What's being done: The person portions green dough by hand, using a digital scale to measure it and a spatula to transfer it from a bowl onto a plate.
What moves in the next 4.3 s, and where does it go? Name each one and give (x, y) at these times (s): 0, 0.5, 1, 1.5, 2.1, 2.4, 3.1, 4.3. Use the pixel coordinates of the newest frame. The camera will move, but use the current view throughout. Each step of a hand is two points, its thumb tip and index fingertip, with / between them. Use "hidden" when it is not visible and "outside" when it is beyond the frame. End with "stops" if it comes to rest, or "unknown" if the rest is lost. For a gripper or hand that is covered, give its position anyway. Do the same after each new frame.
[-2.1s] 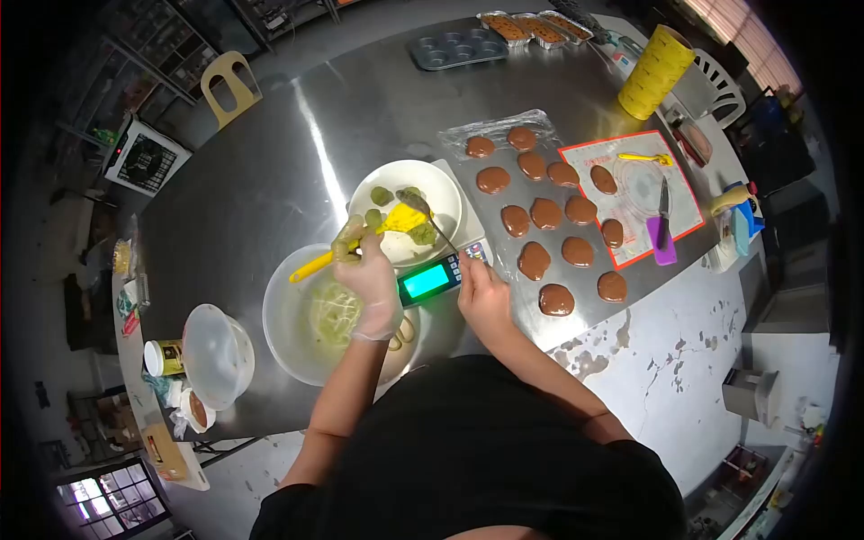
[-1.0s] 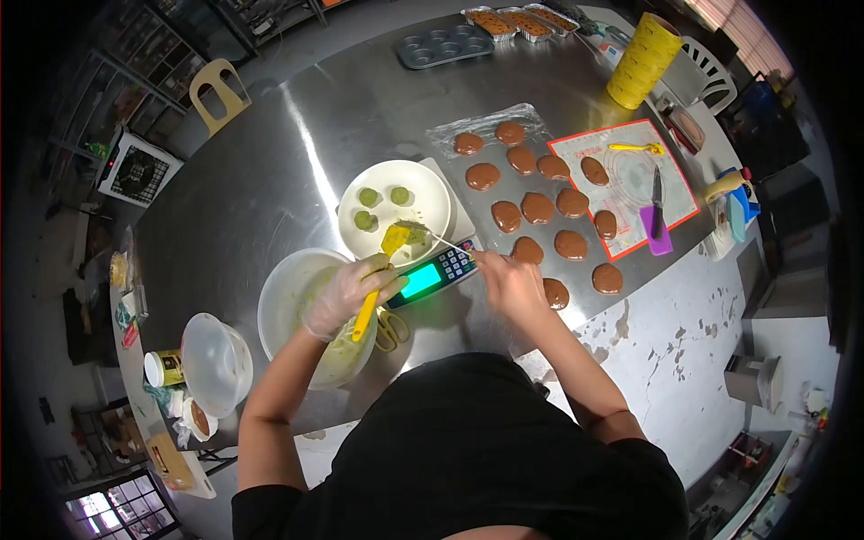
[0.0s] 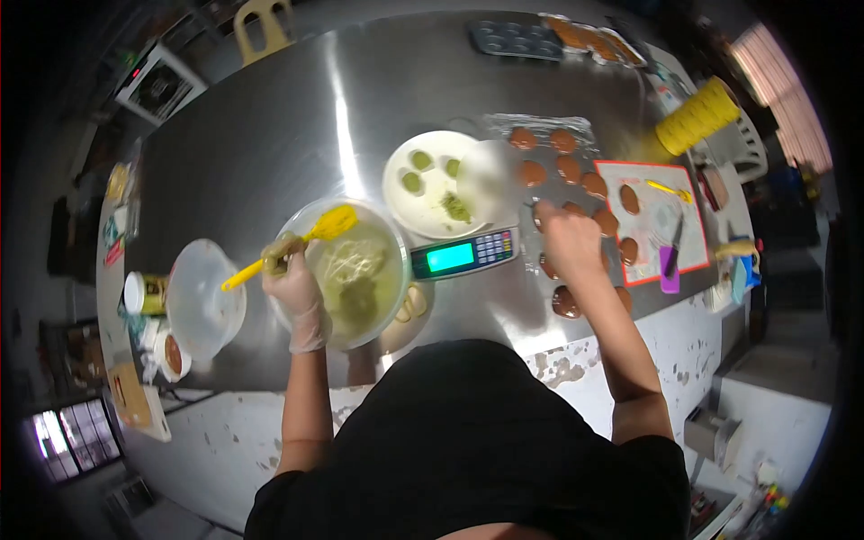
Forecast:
large yellow spatula: (297, 244) (267, 265) (315, 262) (333, 250) (344, 229) (338, 239) (327, 268) (313, 218)
metal spoon with green handle: (456, 234) (395, 254) (385, 282) stops
left hand: (301, 241)/(295, 236) (277, 260)/(276, 253) (328, 276)/(332, 257) (333, 277)/(336, 267) (270, 254)/(271, 239) (264, 249)/(264, 231) (253, 247)/(255, 228) (228, 246)/(250, 216)
right hand: (554, 226)/(549, 216) (419, 265)/(415, 257) (373, 284)/(366, 278) (345, 233)/(349, 233) (375, 215)/(369, 214) (368, 219)/(362, 220) (357, 239)/(348, 243) (351, 205)/(338, 202)

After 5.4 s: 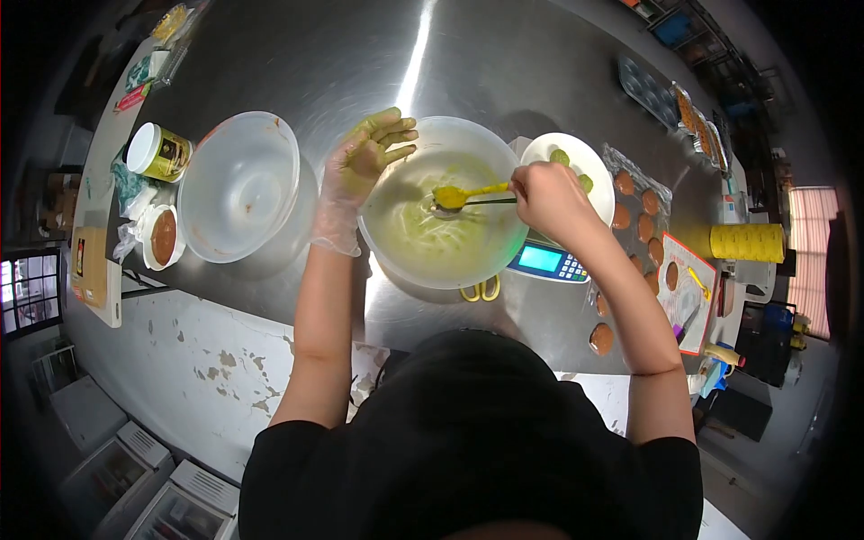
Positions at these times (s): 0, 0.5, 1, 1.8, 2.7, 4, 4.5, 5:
large yellow spatula: (482, 190) (459, 194) (447, 221) (503, 214) (475, 268) (486, 236) (490, 218) (480, 243)
metal spoon with green handle: (486, 201) (486, 201) (486, 201) (486, 201) (486, 201) (486, 201) (454, 209) (448, 200)
translucent mixing bowl with green dough residue: (443, 204) (443, 205) (439, 228) (441, 245) (436, 255) (441, 251) stops
left hand: (358, 130)/(395, 114) (358, 128)/(396, 110) (365, 133)/(402, 117) (414, 160)/(439, 154) (413, 165)/(442, 158) (415, 154)/(449, 156) (450, 196)/(464, 190) (447, 213)/(445, 213)
right hand: (521, 190)/(516, 187) (488, 187)/(486, 185) (486, 213)/(478, 209) (540, 208)/(535, 206) (504, 250)/(503, 250) (524, 218)/(524, 218) (522, 209)/(518, 206) (513, 242)/(512, 241)

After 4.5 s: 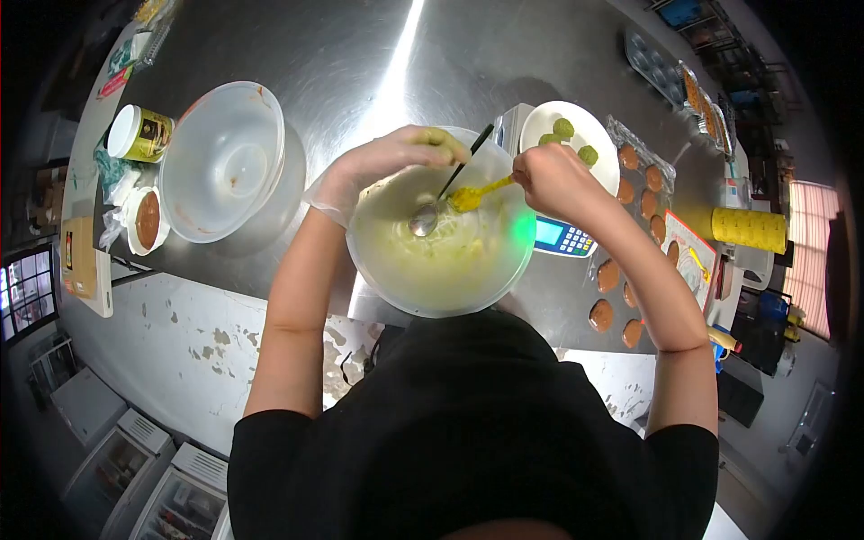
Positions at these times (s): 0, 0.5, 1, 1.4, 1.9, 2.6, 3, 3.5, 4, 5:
large yellow spatula: (490, 188) (480, 214) (460, 235) (475, 199) (465, 205) (496, 201) (470, 225) (484, 217) (503, 194) (484, 230)
left hand: (448, 163)/(463, 158) (444, 181)/(441, 181) (452, 175)/(442, 177) (453, 176)/(441, 176) (456, 173)/(443, 172) stops
right hand: (525, 179)/(521, 175) (515, 214)/(514, 212) (490, 232)/(496, 231) (506, 197)/(507, 196) (500, 208)/(505, 207) (532, 195)/(531, 194) (512, 208)/(509, 206) (520, 209)/(516, 205) (542, 184)/(541, 180) (522, 223)/(522, 223)

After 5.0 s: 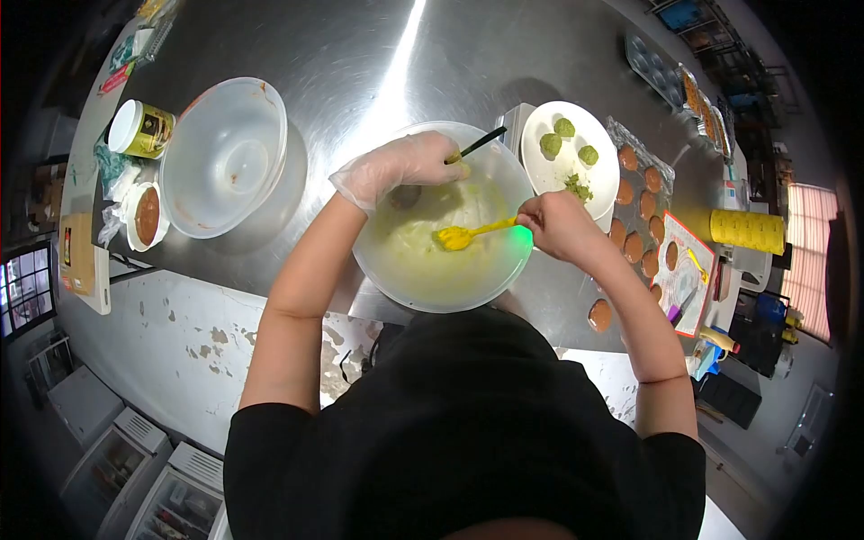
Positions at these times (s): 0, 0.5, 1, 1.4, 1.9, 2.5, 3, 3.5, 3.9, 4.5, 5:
large yellow spatula: (486, 228) (496, 207) (501, 223) (477, 243) (451, 243) (454, 251) (442, 235) (456, 237) (448, 228) (533, 236) (548, 234)
metal spoon with green handle: (451, 159) (453, 163) (452, 167) (452, 167) (453, 166) (456, 163) (460, 162) (472, 146) (478, 147) (471, 174) (550, 196)
small clump of green dough scrapings: hidden hidden hidden hidden hidden (398, 246) (385, 224) (406, 225) (387, 211) (478, 206) (490, 187)
left hand: (461, 174)/(449, 166) (462, 178)/(451, 171) (461, 180)/(450, 175) (463, 181)/(450, 174) (464, 183)/(450, 175) (464, 178)/(449, 176) (464, 176)/(449, 171) (469, 153)/(467, 159) (468, 150)/(467, 155) (435, 142)/(447, 159) (418, 110)/(445, 124)
right hand: (524, 221)/(523, 221) (539, 189)/(538, 189) (534, 198)/(533, 195) (507, 220)/(510, 220) (492, 233)/(497, 240) (487, 246)/(491, 255) (490, 238)/(488, 247) (490, 239)/(490, 247) (490, 235)/(489, 238) (588, 265)/(582, 263) (599, 275)/(587, 272)

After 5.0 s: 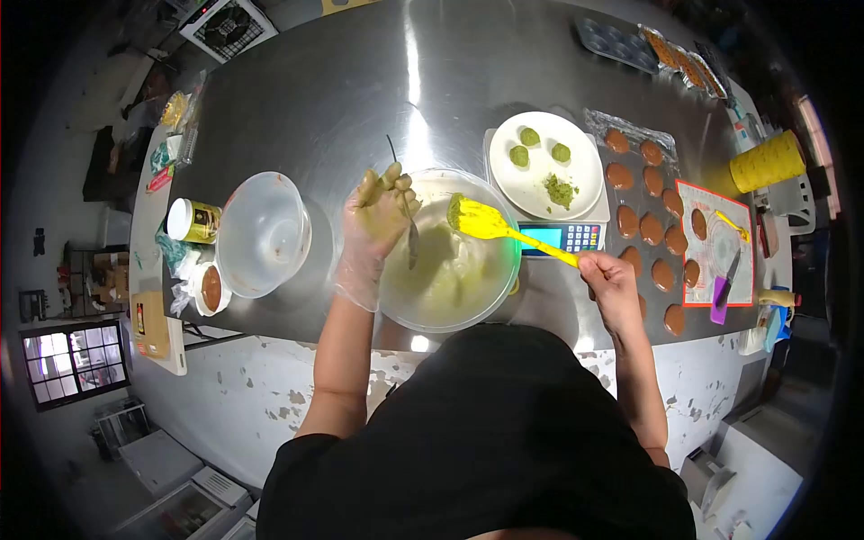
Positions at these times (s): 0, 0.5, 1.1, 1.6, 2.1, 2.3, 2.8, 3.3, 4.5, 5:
large yellow spatula: (520, 236) (536, 242) (535, 257) (544, 240) (544, 231) (561, 207) (545, 234) (528, 253) (506, 239) (531, 209)
metal spoon with green handle: (404, 200) (441, 224) (479, 258) stops
small clump of green dough scrapings: (454, 212) (475, 210) (468, 237) (474, 228) (472, 207) (493, 171) (478, 212) (452, 231) (440, 185) (468, 149)
left hand: (366, 172)/(386, 175) (411, 200)/(437, 216) (363, 199)/(439, 187) (377, 216)/(476, 176) (380, 198)/(482, 174) (375, 198)/(475, 163) (371, 201)/(471, 151) (398, 213)/(484, 154) unknown
right hand: (579, 259)/(572, 261) (590, 265)/(580, 270) (591, 275)/(584, 275) (606, 254)/(601, 252) (608, 254)/(600, 251) (622, 245)/(611, 244) (606, 260)/(600, 255) (593, 273)/(586, 268) (569, 286)/(551, 298) (593, 264)/(572, 268)

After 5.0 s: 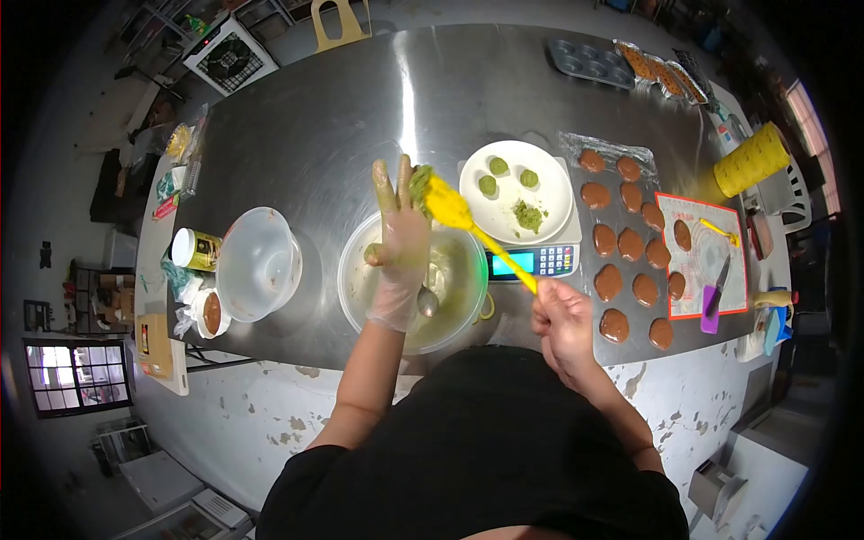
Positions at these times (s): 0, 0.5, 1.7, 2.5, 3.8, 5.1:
large yellow spatula: (481, 235) (483, 222) (469, 246) (483, 234) (470, 243) (575, 252)
small clump of green dough scrapings: (420, 185) (424, 176) (404, 208) (426, 192) (412, 196) (535, 213)
left hand: (366, 270)/(378, 162) (362, 307)/(382, 171) (436, 268)/(429, 195) (314, 244)/(387, 168) (351, 252)/(328, 177) (531, 238)/(548, 215)
right hand: (544, 282)/(524, 288) (543, 267)/(541, 258) (533, 284)/(524, 283) (539, 278)/(538, 271) (532, 284)/(513, 293) (613, 283)/(601, 290)

